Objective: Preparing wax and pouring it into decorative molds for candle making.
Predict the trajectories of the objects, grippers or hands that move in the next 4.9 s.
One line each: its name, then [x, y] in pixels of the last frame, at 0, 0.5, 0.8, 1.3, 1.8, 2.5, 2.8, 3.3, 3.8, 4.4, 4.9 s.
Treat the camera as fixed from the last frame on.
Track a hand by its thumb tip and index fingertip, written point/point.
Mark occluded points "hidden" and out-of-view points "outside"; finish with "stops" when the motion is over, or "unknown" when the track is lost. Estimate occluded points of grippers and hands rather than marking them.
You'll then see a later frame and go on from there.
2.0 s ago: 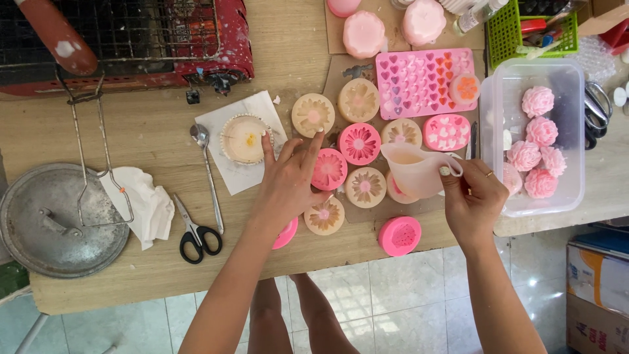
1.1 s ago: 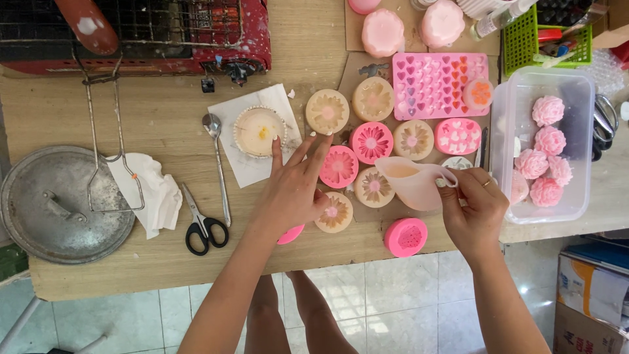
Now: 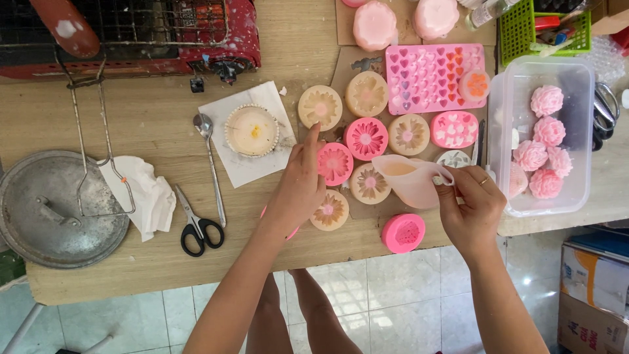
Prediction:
translucent silicone pouring cup: [411, 181] [412, 180] [414, 178] [415, 179] [414, 179] [411, 179] [406, 180] [391, 185] [395, 182] [422, 165] [422, 169]
left hand: [318, 176]/[316, 124] [341, 191]/[336, 131] [342, 191]/[341, 130] [342, 193]/[341, 130] [344, 193]/[341, 128] [344, 197]/[347, 134] [334, 207]/[327, 142] [288, 216]/[272, 184] [290, 210]/[281, 184] [300, 215]/[295, 191] [306, 217]/[301, 192]
right hand: [437, 175]/[441, 167] [440, 175]/[444, 166] [441, 174]/[446, 165] [443, 175]/[448, 166] [444, 175]/[448, 167] [439, 174]/[445, 165] [435, 175]/[439, 166] [424, 185]/[422, 174] [424, 177]/[425, 168] [458, 161]/[456, 150] [458, 167]/[452, 154]

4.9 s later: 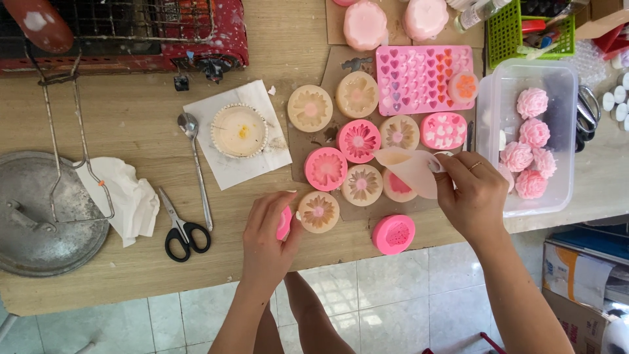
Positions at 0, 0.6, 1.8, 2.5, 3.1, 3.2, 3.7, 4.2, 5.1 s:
translucent silicone pouring cup: [411, 171] [416, 174] [447, 166] [441, 168] [442, 169] [443, 169] [444, 167] [442, 167] [424, 198]
left hand: [298, 219]/[292, 193] [303, 218]/[296, 195] [308, 220]/[307, 195] [310, 219]/[308, 196] [311, 219]/[309, 195] [310, 219]/[310, 196] [311, 220]/[309, 196] [310, 221]/[308, 198] [249, 215]/[240, 193]
right hand: [446, 169]/[439, 156] [450, 173]/[448, 161] [481, 165]/[478, 154] [470, 167]/[469, 156] [469, 166]/[469, 157] [469, 166]/[469, 157] [476, 165]/[474, 154] [471, 164]/[471, 154] [459, 190]/[459, 179]

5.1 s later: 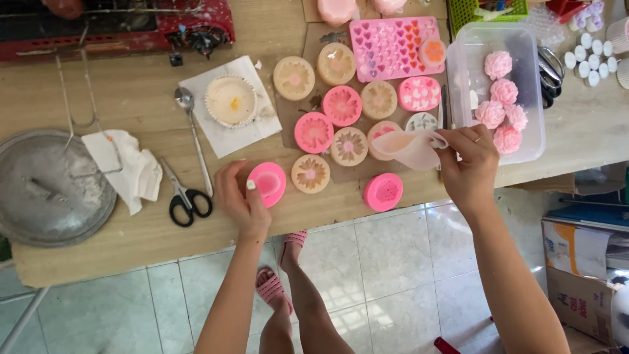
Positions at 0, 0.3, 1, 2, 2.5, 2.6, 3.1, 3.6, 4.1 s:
translucent silicone pouring cup: [409, 149] [392, 163] [217, 97] [203, 86] stops
black saucepan with red-brown handle: [62, 7] [62, 7] [62, 7] outside outside outside outside outside outside
left hand: [252, 179]/[243, 162] [248, 174]/[240, 159] [245, 174]/[228, 162] [254, 159]/[230, 152] stops
right hand: [440, 142]/[438, 132] [424, 162]/[422, 150] [237, 105]/[240, 93] outside [295, 89]/[302, 83] [305, 94]/[310, 89] [310, 100]/[312, 87] [252, 42]/[255, 45] outside

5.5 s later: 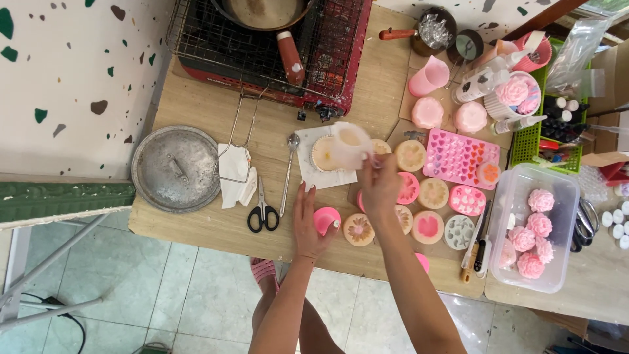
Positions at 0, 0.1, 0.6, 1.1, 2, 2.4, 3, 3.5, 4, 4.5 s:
translucent silicone pouring cup: [351, 146] [365, 138] [419, 188] [456, 257] [439, 253] [438, 248] [440, 243] stops
left hand: [339, 219]/[312, 187] [339, 221]/[312, 188] [338, 218]/[314, 190] [346, 216]/[325, 192] stops
right hand: [363, 159]/[373, 160] [379, 153]/[388, 159] [444, 198]/[452, 200] [482, 250]/[487, 252] [451, 244]/[455, 242] [450, 238]/[455, 237] [455, 234]/[458, 235] [456, 234]/[460, 235] stops

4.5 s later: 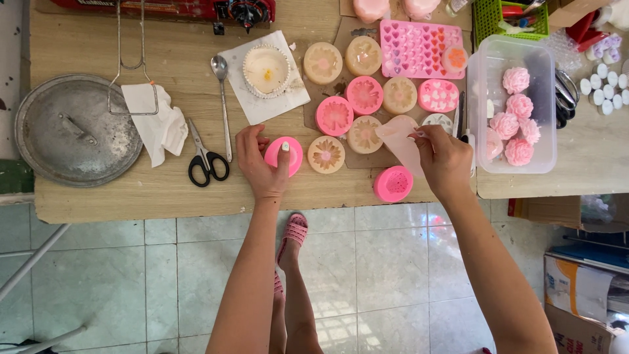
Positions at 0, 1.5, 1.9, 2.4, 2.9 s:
translucent silicone pouring cup: [401, 143] [351, 167] [350, 166] [352, 163] [357, 160]
right hand: [416, 133]/[421, 132] [366, 166]/[365, 159] [365, 165]/[365, 160] [364, 160]/[367, 155] [372, 157]/[373, 151]

